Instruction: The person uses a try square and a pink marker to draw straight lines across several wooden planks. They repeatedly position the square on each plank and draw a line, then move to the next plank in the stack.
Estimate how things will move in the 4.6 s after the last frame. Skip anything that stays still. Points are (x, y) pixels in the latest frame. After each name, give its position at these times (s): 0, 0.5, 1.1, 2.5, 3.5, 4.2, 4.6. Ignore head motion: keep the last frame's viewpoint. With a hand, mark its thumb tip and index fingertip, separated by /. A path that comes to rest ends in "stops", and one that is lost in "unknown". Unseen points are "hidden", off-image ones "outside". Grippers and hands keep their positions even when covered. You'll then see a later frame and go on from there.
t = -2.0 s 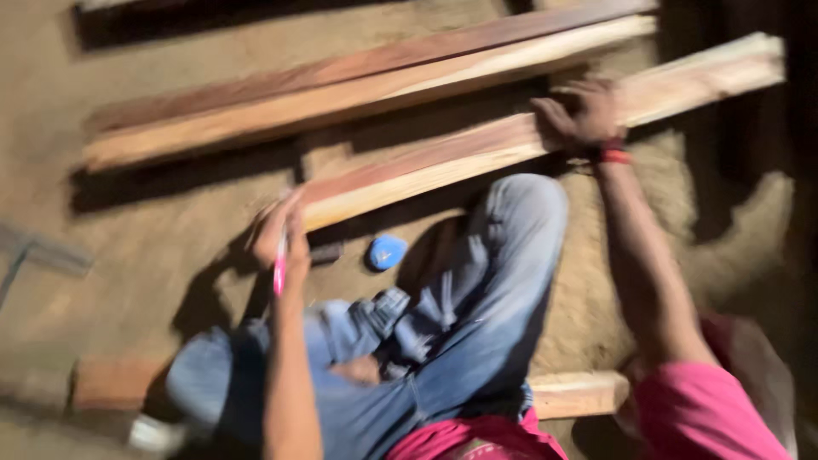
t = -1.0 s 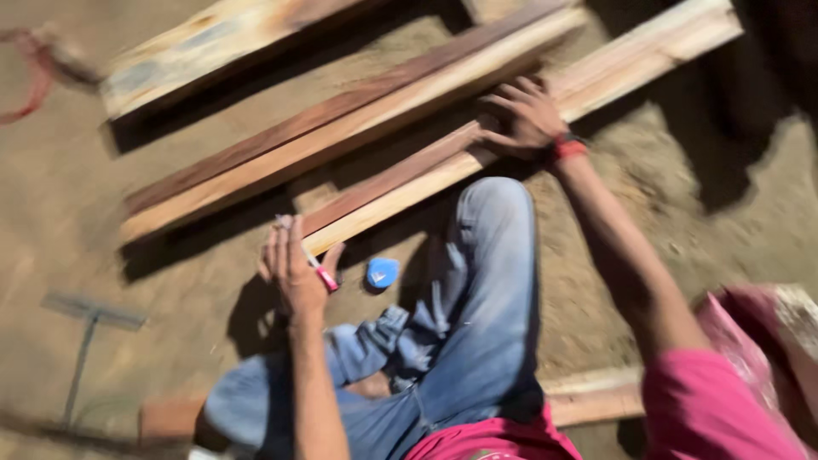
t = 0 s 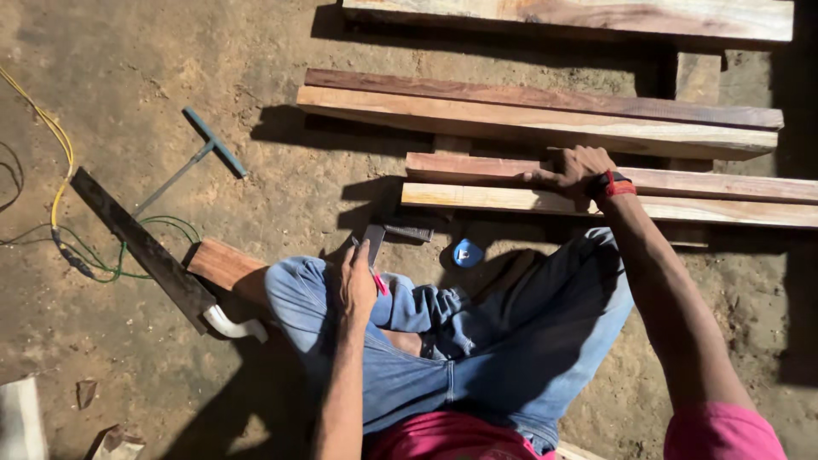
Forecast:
metal try square: (376, 239) (341, 229) (446, 204) (444, 229) (374, 198) (316, 234) (325, 233)
pink marker: (380, 284) (350, 288) (451, 258) (416, 236) (381, 289) (337, 302) (347, 293)
pale wooden plank: (613, 207) (613, 207) (613, 207) (613, 207) (613, 207) (618, 190) (620, 191)
left hand: (374, 265)/(366, 237) (348, 268)/(337, 237) (459, 234)/(435, 210) (434, 209)/(432, 201) (388, 257)/(373, 247) (345, 273)/(328, 268) (349, 271)/(333, 264)
right hand: (536, 170)/(568, 166) (516, 160)/(526, 137) (464, 185)/(471, 150) (461, 187)/(473, 159) (553, 194)/(542, 143) (601, 190)/(603, 141) (600, 182)/(609, 143)

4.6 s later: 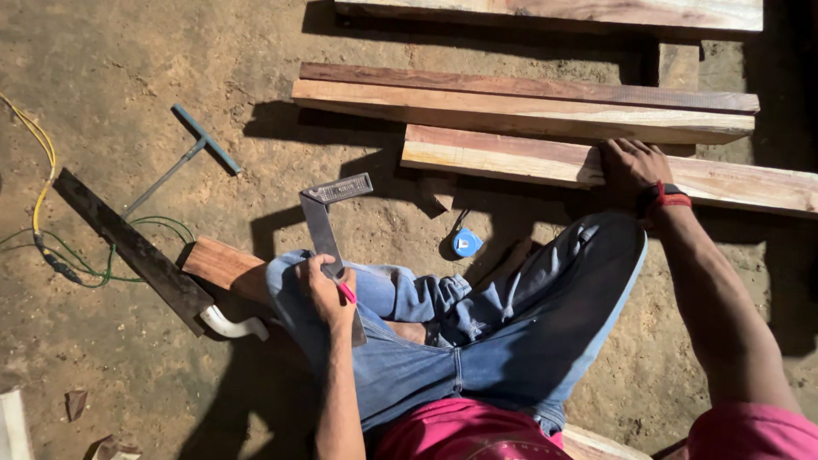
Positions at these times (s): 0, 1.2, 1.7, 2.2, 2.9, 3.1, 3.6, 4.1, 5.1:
metal try square: (321, 230) (316, 229) (324, 227) (341, 213) (338, 256) (338, 256) (338, 256) (338, 256) (331, 234)
pink marker: (344, 290) (336, 290) (347, 284) (354, 258) (403, 211) (394, 214) (394, 207) (403, 212) (358, 278)
pale wooden plank: (611, 176) (607, 219) stops
reddish wooden plank: (613, 157) (616, 180) (682, 149) (767, 109) (623, 198) (613, 203) (614, 199) (611, 198) (599, 194)
left hand: (345, 268)/(329, 261) (341, 269)/(323, 260) (346, 271)/(330, 259) (359, 213)/(356, 204) (424, 186)/(398, 170) (409, 184)/(389, 177) (413, 178)/(394, 176) (411, 181)/(396, 178) (343, 263)/(337, 248)
right hand: (589, 171)/(596, 133) (564, 190)/(564, 144) unknown

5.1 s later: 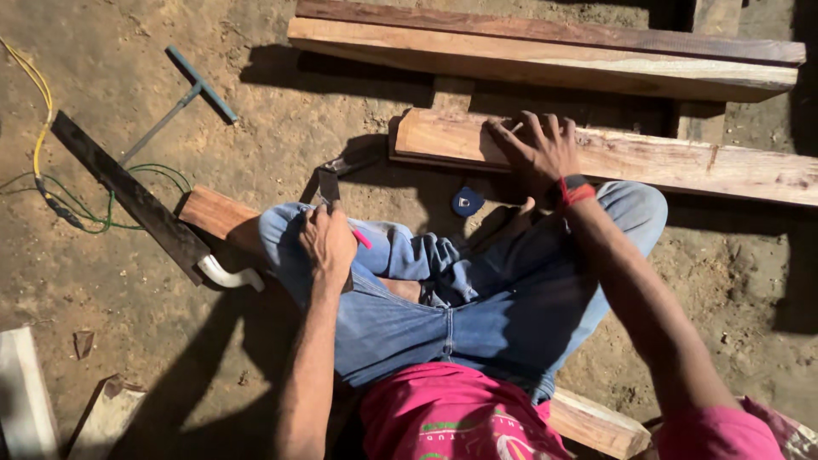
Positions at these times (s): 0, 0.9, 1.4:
metal try square: (330, 189) (322, 182) (425, 122)
pink marker: (359, 238) (346, 227) (435, 212)
reddish wooden plank: (613, 156) (616, 147) (620, 139)
left hand: (343, 222)/(339, 206) (327, 209)/(321, 195) (429, 188)/(420, 154)
right hand: (504, 159)/(491, 115) (530, 140)/(528, 122) (511, 120)/(533, 47)

